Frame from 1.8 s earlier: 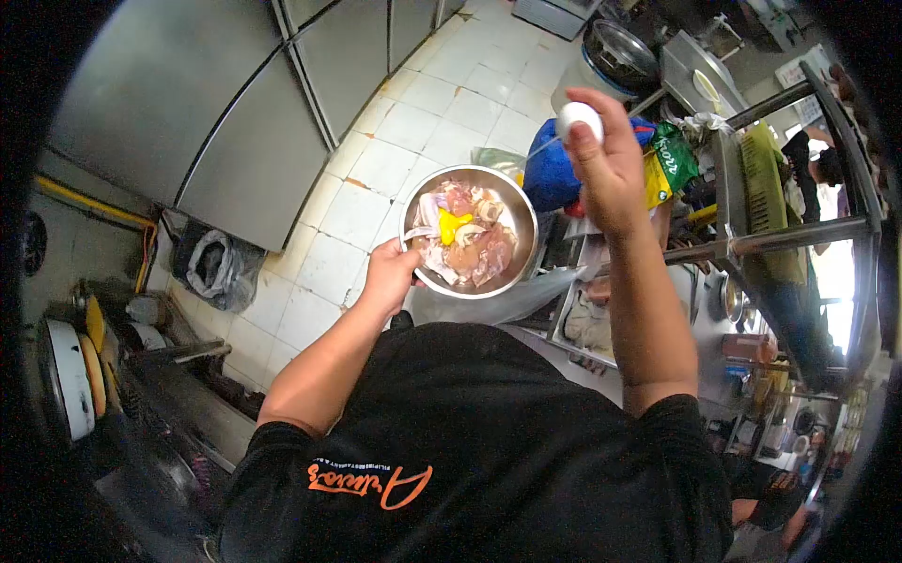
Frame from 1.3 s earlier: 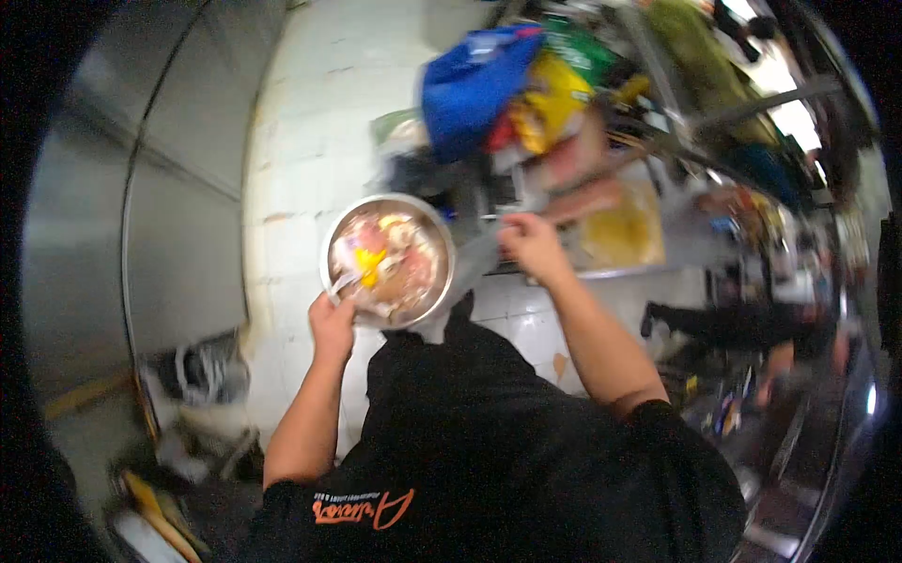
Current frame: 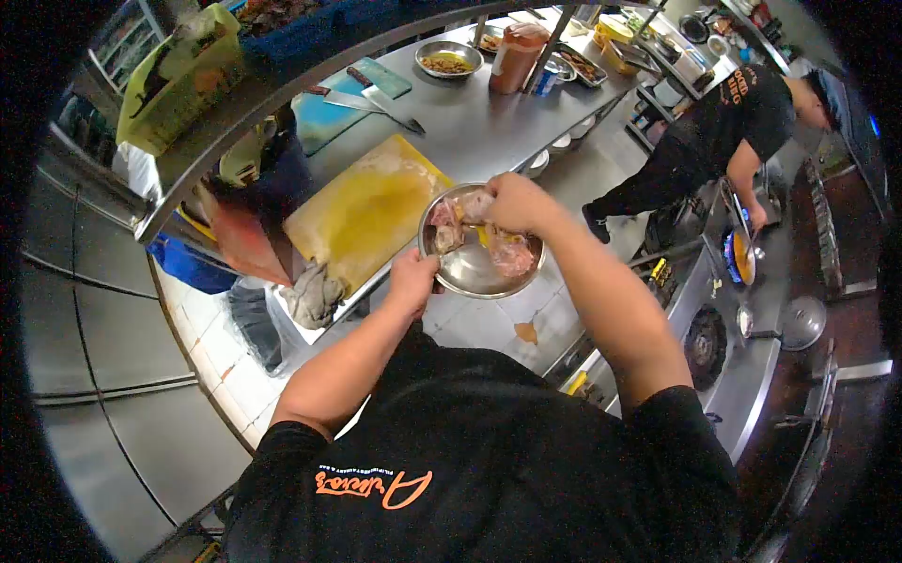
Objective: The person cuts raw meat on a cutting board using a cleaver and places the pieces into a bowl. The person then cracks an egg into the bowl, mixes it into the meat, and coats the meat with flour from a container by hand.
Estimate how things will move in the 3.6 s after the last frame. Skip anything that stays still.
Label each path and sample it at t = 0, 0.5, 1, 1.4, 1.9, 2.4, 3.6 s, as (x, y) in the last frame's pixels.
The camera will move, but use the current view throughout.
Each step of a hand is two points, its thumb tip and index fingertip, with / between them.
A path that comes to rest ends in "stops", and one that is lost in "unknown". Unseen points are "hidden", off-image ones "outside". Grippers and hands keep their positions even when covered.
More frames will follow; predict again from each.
steel mixing bowl: (482, 242) (488, 194) (484, 152) (499, 129) stops
raw meat pieces: (476, 229) (467, 170) (483, 121) (495, 137) (517, 155) (519, 159) (501, 141)
left hand: (437, 258)/(442, 260) (448, 191)/(453, 193) (462, 154)/(461, 156) (477, 183)/(462, 186) (504, 413)/(501, 421) (483, 483)/(481, 482) (506, 301)/(497, 304)
right hand: (478, 211)/(487, 205) (474, 189)/(473, 158) (490, 150)/(475, 121) (505, 151)/(480, 137) (495, 150)/(479, 146) (500, 146)/(484, 129) (514, 148)/(502, 125)

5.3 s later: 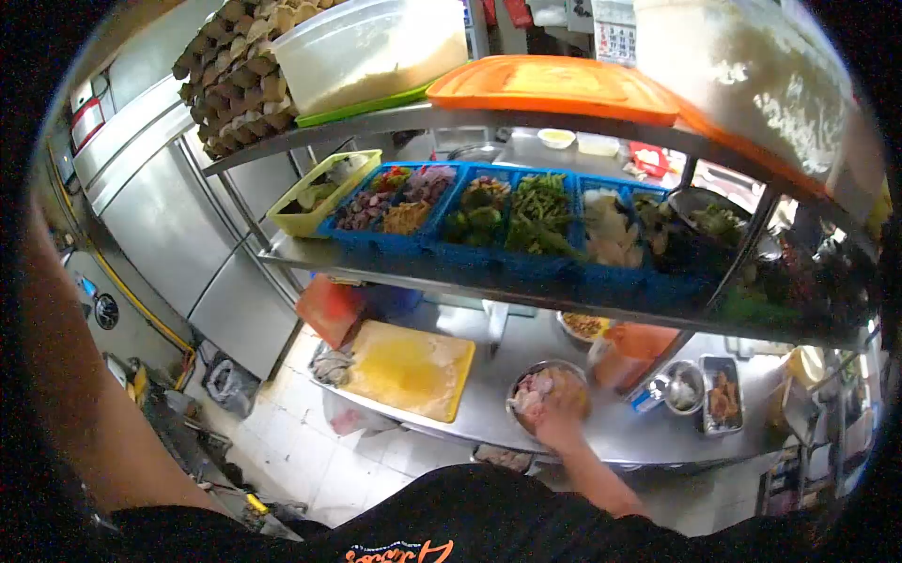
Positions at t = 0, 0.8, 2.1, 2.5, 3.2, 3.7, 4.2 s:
raw meat pieces: (543, 393) (509, 389) (479, 373) (479, 373) (479, 373) (476, 379) (485, 392)
clear plastic flour container: (372, 53) (298, 395) (453, 367) (459, 365) (454, 367) (462, 379) (465, 376)
right hand: (537, 416)/(548, 394) (512, 406)/(522, 387) (458, 382)/(465, 353) (454, 343)/(461, 333) (535, 397)/(553, 387) (518, 388)/(537, 371) (534, 388)/(547, 378)

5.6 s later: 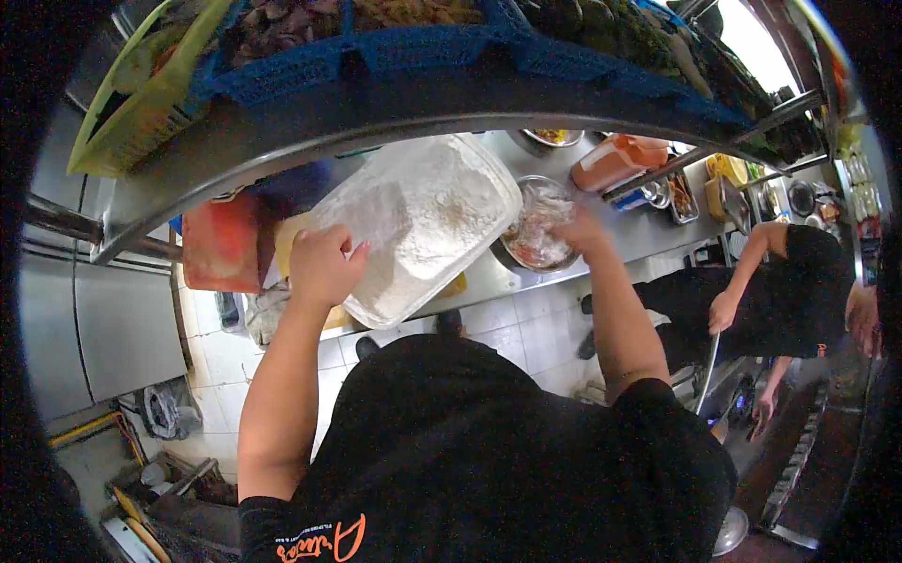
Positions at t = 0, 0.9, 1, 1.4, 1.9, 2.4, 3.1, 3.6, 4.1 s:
right hand: (543, 236)/(556, 217) (520, 226)/(541, 202) (523, 221)/(543, 198) (550, 204)/(557, 212) (522, 211)/(542, 194) (524, 244)/(549, 210) (524, 211)/(547, 194) (557, 206)/(564, 193) (548, 211)/(555, 198)

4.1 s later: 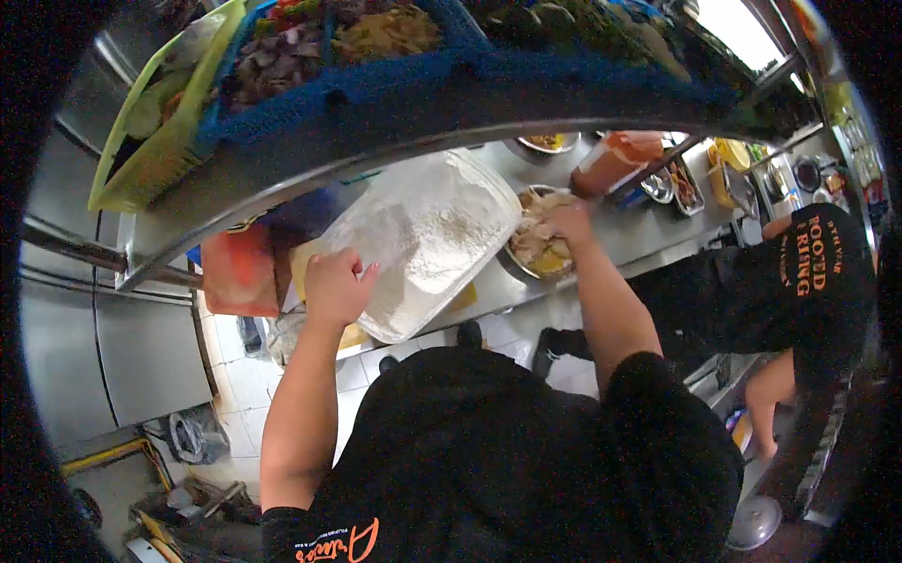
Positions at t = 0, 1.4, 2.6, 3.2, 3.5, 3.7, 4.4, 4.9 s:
raw meat pieces: (540, 225) (533, 245) (545, 240) (546, 256) (544, 240) (545, 238) (541, 233) (543, 228)
right hand: (552, 217)/(558, 203) (504, 175)/(500, 161) (559, 224)/(564, 205) (548, 226)/(550, 216) (523, 232)/(542, 202) (547, 236)/(553, 215) (546, 223)/(558, 207) (529, 231)/(550, 207)

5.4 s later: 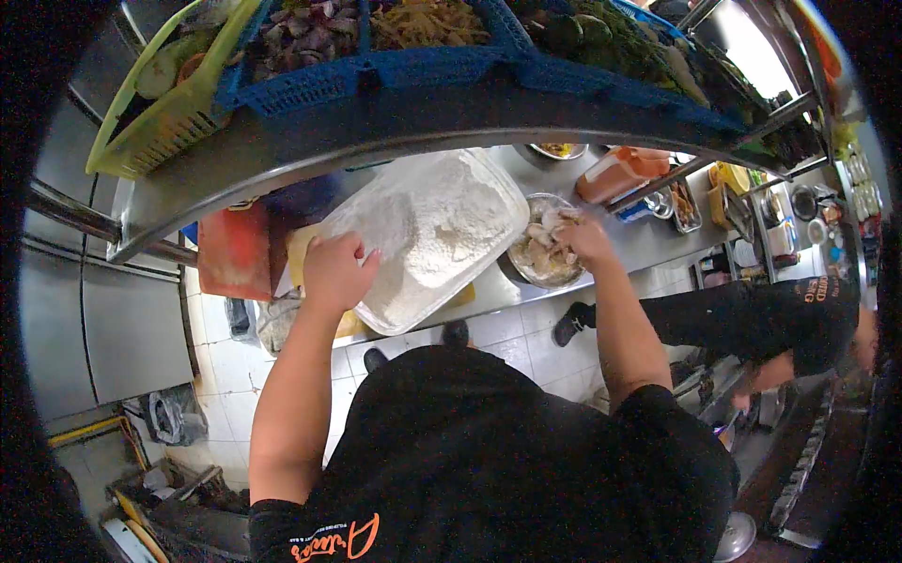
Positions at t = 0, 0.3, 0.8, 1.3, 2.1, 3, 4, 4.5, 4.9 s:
right hand: (548, 234)/(555, 227) (532, 247)/(544, 236) (539, 241)/(551, 220) (564, 231)/(564, 229) (557, 239)/(561, 233) (584, 230)/(584, 221) (565, 229)/(567, 222) (531, 236)/(548, 219) (560, 233)/(566, 222)

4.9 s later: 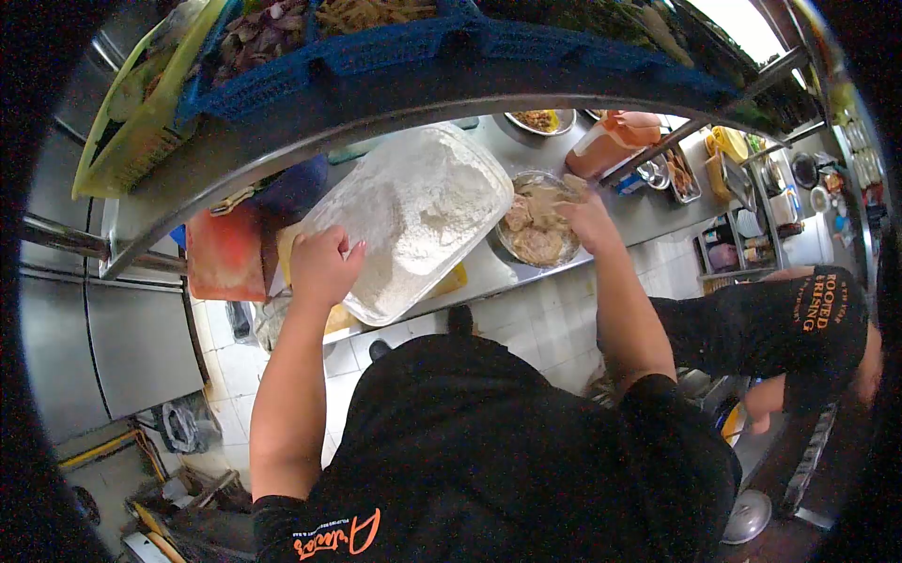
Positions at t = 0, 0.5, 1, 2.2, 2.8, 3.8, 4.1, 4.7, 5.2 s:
right hand: (551, 210)/(557, 198) (555, 213)/(563, 198) (518, 217)/(527, 199) (557, 219)/(554, 204) (437, 228)/(420, 222) (544, 217)/(552, 199) (525, 213)/(538, 192) (528, 215)/(545, 200) (557, 206)/(556, 201)

